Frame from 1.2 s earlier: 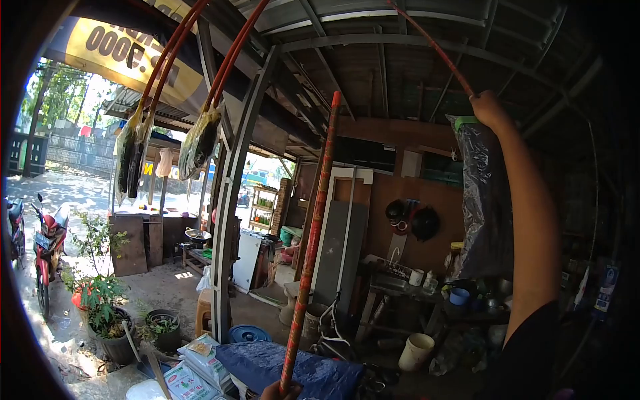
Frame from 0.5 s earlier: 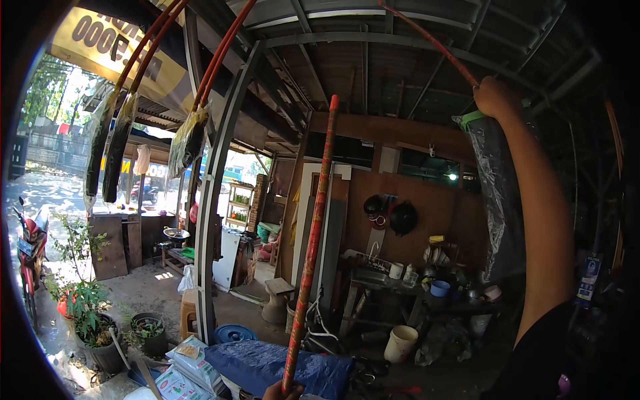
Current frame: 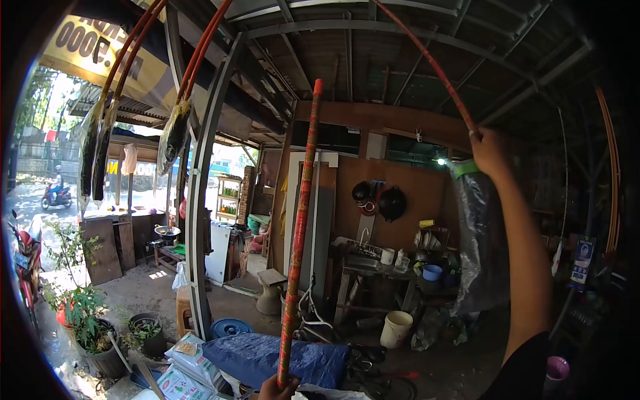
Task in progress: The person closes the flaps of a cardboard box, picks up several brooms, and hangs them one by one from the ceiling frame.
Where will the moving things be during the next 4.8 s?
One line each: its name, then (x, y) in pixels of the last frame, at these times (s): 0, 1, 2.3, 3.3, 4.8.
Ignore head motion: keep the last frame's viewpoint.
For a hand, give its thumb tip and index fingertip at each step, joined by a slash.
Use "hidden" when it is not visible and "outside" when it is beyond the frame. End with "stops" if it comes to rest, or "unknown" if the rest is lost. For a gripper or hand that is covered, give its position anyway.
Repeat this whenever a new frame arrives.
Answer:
black plastic-wrapped broom with green cap and red handle: (470, 165) (342, 193) (370, 198) (333, 188) (349, 194)
pink plastic-wrapped broom with green cap and red handle: (296, 262) (281, 269) (387, 245) (441, 131) (439, 126)
left hand: (296, 381)/(297, 380) (302, 375)/(298, 372) (368, 265)/(352, 242) (326, 250)/(324, 234) (341, 260)/(338, 243)
right hand: (471, 132)/(473, 134) (332, 219)/(342, 203) (382, 299)/(382, 297) (440, 124)/(437, 131) (438, 117)/(436, 126)

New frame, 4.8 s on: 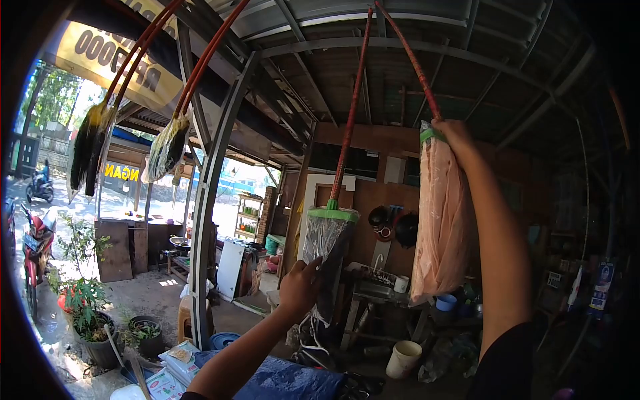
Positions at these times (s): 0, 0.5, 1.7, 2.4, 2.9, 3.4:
pink plastic-wrapped broom with green cap and red handle: (436, 132) (440, 174) (447, 128) (435, 120) stops
right hand: (434, 121)/(433, 132) (440, 159)/(437, 167) (446, 118)/(445, 128) (434, 109)/(434, 119) stops

